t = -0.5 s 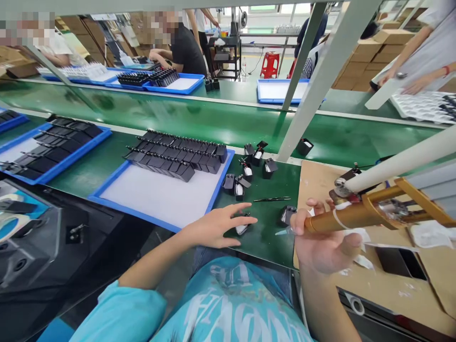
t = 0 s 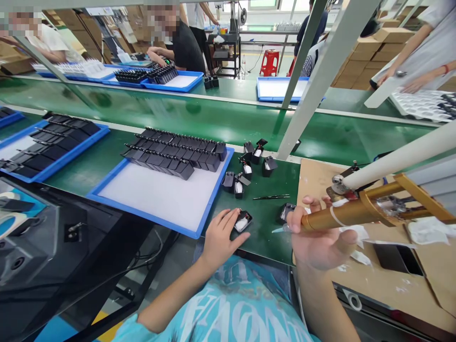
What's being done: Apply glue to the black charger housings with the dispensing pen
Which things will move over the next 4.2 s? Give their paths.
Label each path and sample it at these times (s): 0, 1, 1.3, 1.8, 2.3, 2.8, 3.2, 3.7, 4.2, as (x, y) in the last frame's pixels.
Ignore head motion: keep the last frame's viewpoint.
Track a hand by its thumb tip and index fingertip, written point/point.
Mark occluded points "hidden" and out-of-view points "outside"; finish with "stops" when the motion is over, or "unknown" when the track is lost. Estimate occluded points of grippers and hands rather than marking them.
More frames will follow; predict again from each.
gold glue dispensing pen: (356, 211) (334, 200) (325, 194) (324, 194) (317, 191) (316, 191) (325, 187) (340, 195) (342, 197)
left hand: (245, 229)/(242, 210) (244, 225)/(240, 208) (245, 230)/(242, 213) (245, 231)/(241, 214) (253, 228)/(250, 213) (255, 227)/(252, 210) (246, 224)/(246, 206) (253, 222)/(258, 212) (257, 218)/(261, 214)
right hand: (358, 232)/(324, 199) (314, 219)/(299, 189) (298, 212)/(289, 183) (303, 213)/(289, 185) (293, 210)/(278, 184) (294, 211)/(281, 188) (318, 201)/(293, 184) (335, 208)/(310, 191) (337, 210)/(316, 195)

